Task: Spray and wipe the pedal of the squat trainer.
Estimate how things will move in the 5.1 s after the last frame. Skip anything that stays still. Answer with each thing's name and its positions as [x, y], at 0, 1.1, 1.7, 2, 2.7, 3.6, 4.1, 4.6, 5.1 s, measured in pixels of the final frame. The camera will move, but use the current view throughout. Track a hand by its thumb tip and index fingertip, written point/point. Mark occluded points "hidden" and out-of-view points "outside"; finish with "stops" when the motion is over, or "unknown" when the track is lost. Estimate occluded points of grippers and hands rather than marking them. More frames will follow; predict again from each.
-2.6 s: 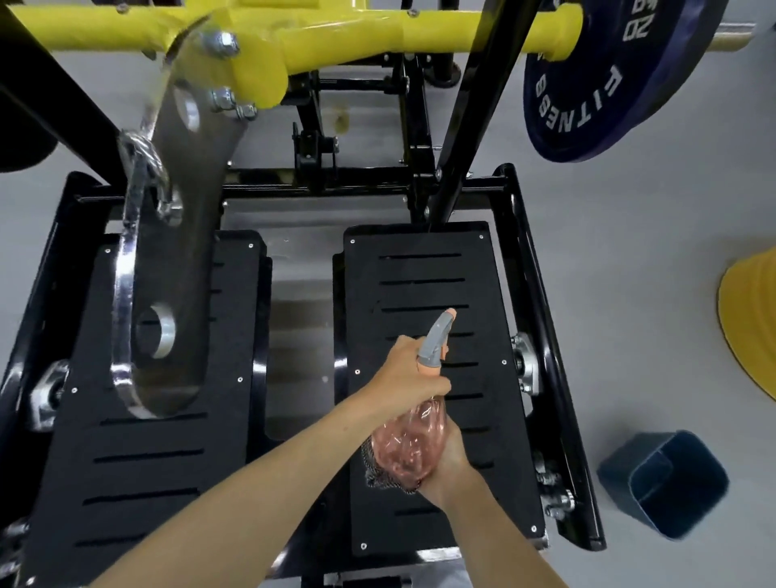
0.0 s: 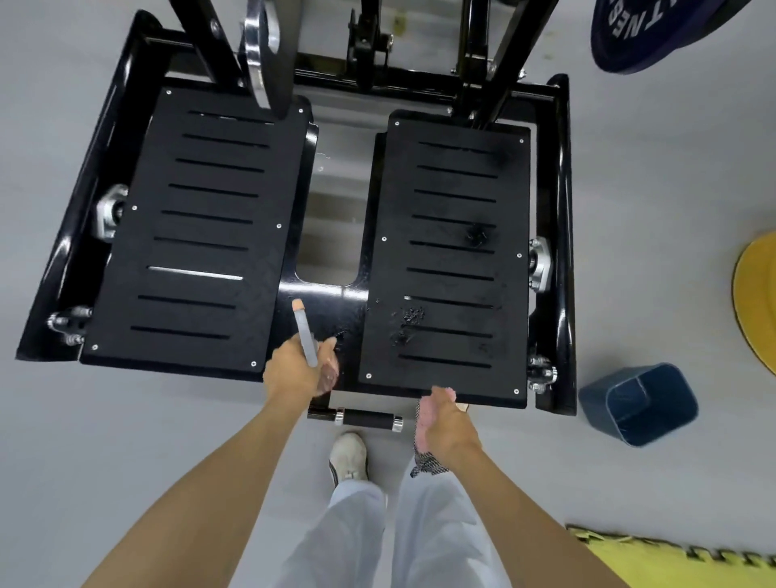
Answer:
pink translucent spray bottle: [319, 364] [308, 333] [308, 333] [308, 333] hidden hidden hidden hidden hidden
pink cleaning cloth: [429, 430] [422, 358] [498, 269] [489, 214] [487, 150] [503, 149] [506, 135] [474, 131] [445, 130]
left hand: [333, 339]/[317, 350] [384, 355]/[388, 381] [502, 258]/[497, 260] [493, 200]/[488, 201] [487, 130]/[480, 130] [493, 152]/[509, 137] [497, 155]/[517, 122] [471, 148]/[476, 122] [443, 149]/[441, 126]
right hand: [430, 419]/[434, 389] [438, 365]/[433, 354] [501, 268]/[498, 260] [518, 232]/[515, 232] [529, 203]/[532, 192] [505, 195]/[523, 197] stops

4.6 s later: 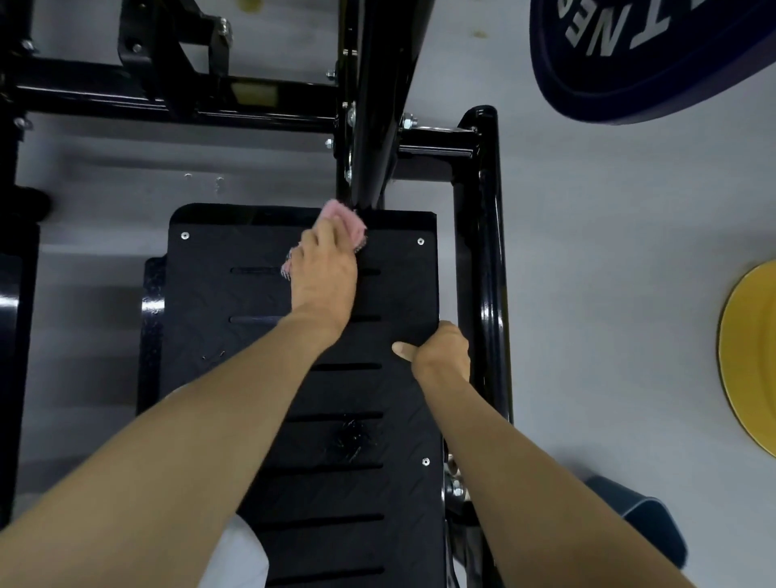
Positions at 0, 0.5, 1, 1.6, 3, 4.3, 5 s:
pink cleaning cloth: [331, 236] [274, 241] [280, 242] [177, 248] [302, 299] [386, 290] [397, 312]
left hand: [329, 267]/[333, 220] [275, 277]/[267, 234] [272, 281]/[277, 227] [185, 289]/[164, 234] [282, 325]/[311, 273] [361, 317]/[401, 270] [388, 343]/[413, 295]
right hand: [394, 343]/[426, 335] [393, 346]/[434, 336] [395, 345]/[434, 336] [395, 346]/[429, 339] [392, 343]/[437, 340] [396, 341]/[438, 338] [421, 416]/[436, 389]

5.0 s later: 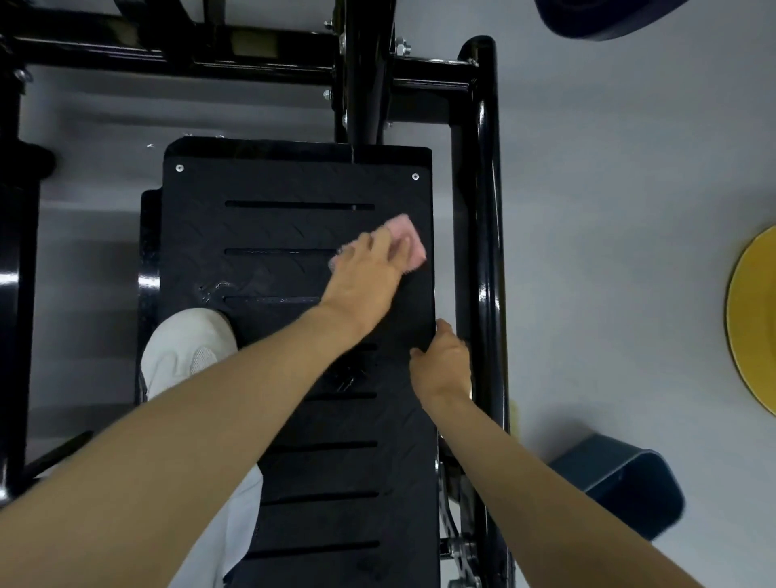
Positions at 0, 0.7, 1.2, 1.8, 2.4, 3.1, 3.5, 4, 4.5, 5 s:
pink cleaning cloth: [390, 246] [338, 272] [228, 243] [172, 282] [223, 276] [306, 347] [225, 317] [312, 314] [356, 308] [396, 323]
left hand: [381, 278]/[406, 229] [339, 304]/[351, 252] [230, 287]/[238, 236] [182, 322]/[176, 264] [225, 318]/[230, 257] [292, 374]/[327, 323] [237, 352]/[224, 294] [309, 351]/[322, 295] [356, 340]/[370, 292] [384, 351]/[413, 301]
right hand: [414, 350]/[430, 327] [358, 399]/[413, 306] [358, 401]/[412, 307] [359, 401]/[412, 308] [354, 401]/[411, 307] [354, 401]/[411, 306] [354, 399]/[411, 306] [358, 396]/[435, 340] [396, 418]/[443, 383] [408, 430]/[441, 397]

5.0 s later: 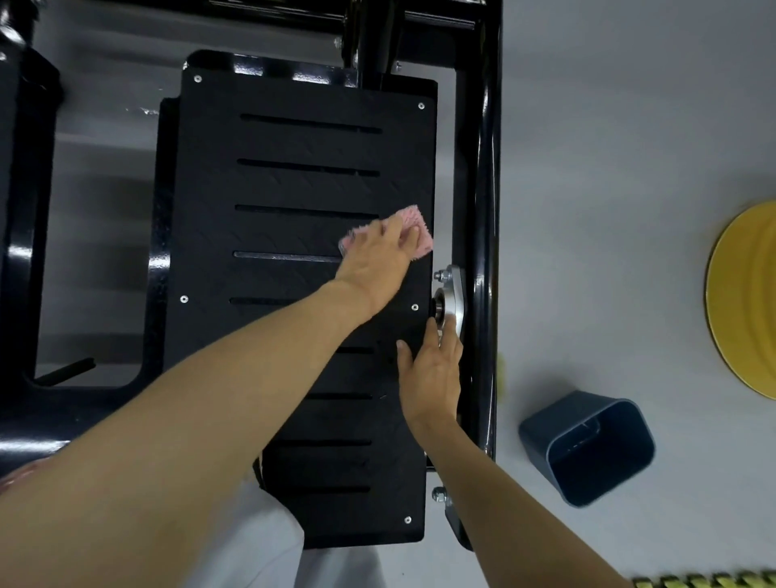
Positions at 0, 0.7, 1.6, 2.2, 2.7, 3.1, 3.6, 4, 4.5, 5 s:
pink cleaning cloth: [396, 236] [373, 304] [219, 260] [206, 265] [262, 296] [212, 282] [185, 297] [233, 296] [320, 345] [383, 358]
left hand: [384, 263]/[413, 217] [363, 331]/[397, 289] [219, 312]/[222, 250] [212, 318]/[208, 250] [248, 339]/[275, 278] [222, 323]/[211, 264] [207, 336]/[175, 282] [219, 344]/[236, 282] [293, 365]/[346, 328] [350, 374]/[409, 347]
right hand: [403, 337]/[435, 313] [381, 350]/[427, 311] [346, 346]/[417, 299] [344, 349]/[412, 298] [343, 348]/[413, 298] [343, 346]/[413, 297] [353, 361]/[417, 315] [356, 392]/[410, 358] [376, 397]/[415, 361] [418, 414]/[413, 390]

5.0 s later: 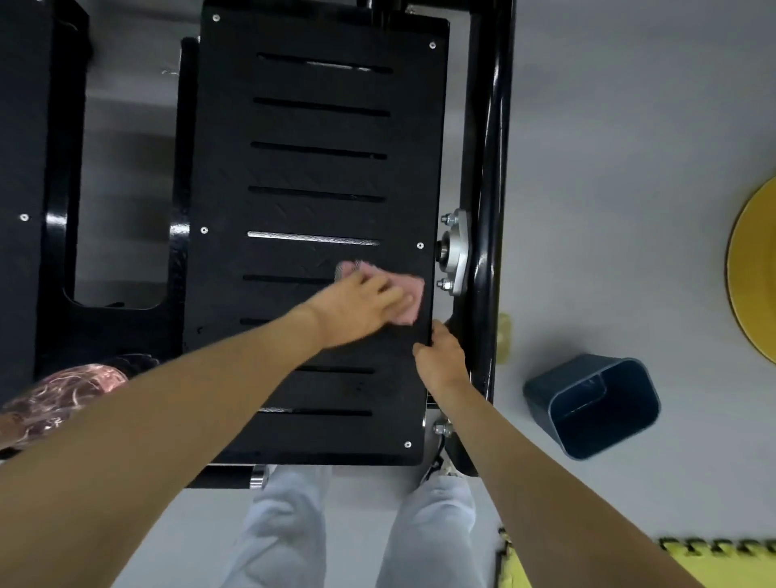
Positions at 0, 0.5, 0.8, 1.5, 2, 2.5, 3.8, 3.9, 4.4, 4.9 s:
pink cleaning cloth: [388, 292] [420, 277] [408, 252] [401, 342] [331, 313] [181, 306] [350, 361] [372, 375] [403, 365] [410, 407]
left hand: [357, 306]/[413, 282] [389, 290]/[443, 266] [390, 280]/[429, 236] [380, 368]/[424, 329] [321, 352]/[341, 294] [200, 351]/[180, 293] [345, 395]/[359, 340] [364, 399]/[395, 356] [389, 384]/[434, 349] [395, 433]/[435, 398]
right hand: [420, 348]/[416, 327] [426, 364]/[413, 350] [427, 361]/[419, 343] [428, 364]/[415, 354] [364, 395]/[410, 316] [357, 404]/[407, 318] [419, 384]/[411, 315] [426, 379]/[417, 308] [445, 380]/[438, 347] [430, 398]/[436, 358]

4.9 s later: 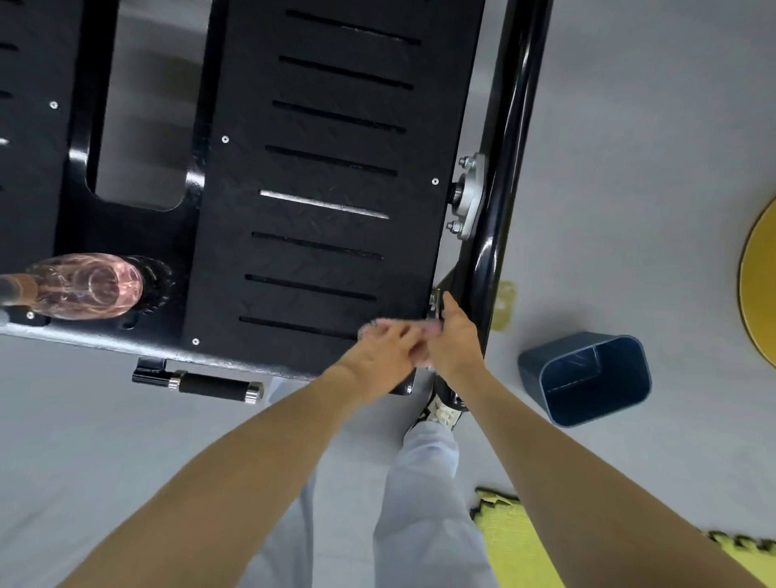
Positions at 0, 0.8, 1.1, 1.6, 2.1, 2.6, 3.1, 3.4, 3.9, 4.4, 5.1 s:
pink cleaning cloth: [406, 337] [297, 304] [248, 310] [226, 316] [266, 337] [403, 373] [395, 354] [358, 269] [372, 358] [295, 299] [243, 176]
left hand: [389, 359]/[432, 331] [281, 343]/[301, 287] [244, 355]/[254, 298] [236, 358]/[221, 300] [264, 392]/[267, 329] [398, 417]/[417, 369] [379, 405]/[402, 359] [352, 292]/[379, 241] [358, 366]/[373, 356] [278, 317]/[298, 282] [239, 136]/[257, 144]
right hand: [427, 330]/[438, 296] [406, 365]/[411, 305] [390, 361]/[404, 303] [394, 360]/[405, 302] [408, 366]/[414, 307] [437, 362]/[429, 320] [448, 366]/[434, 319] [449, 363]/[441, 312] [428, 355]/[421, 331] [295, 290]/[311, 270] [256, 165]/[266, 162]

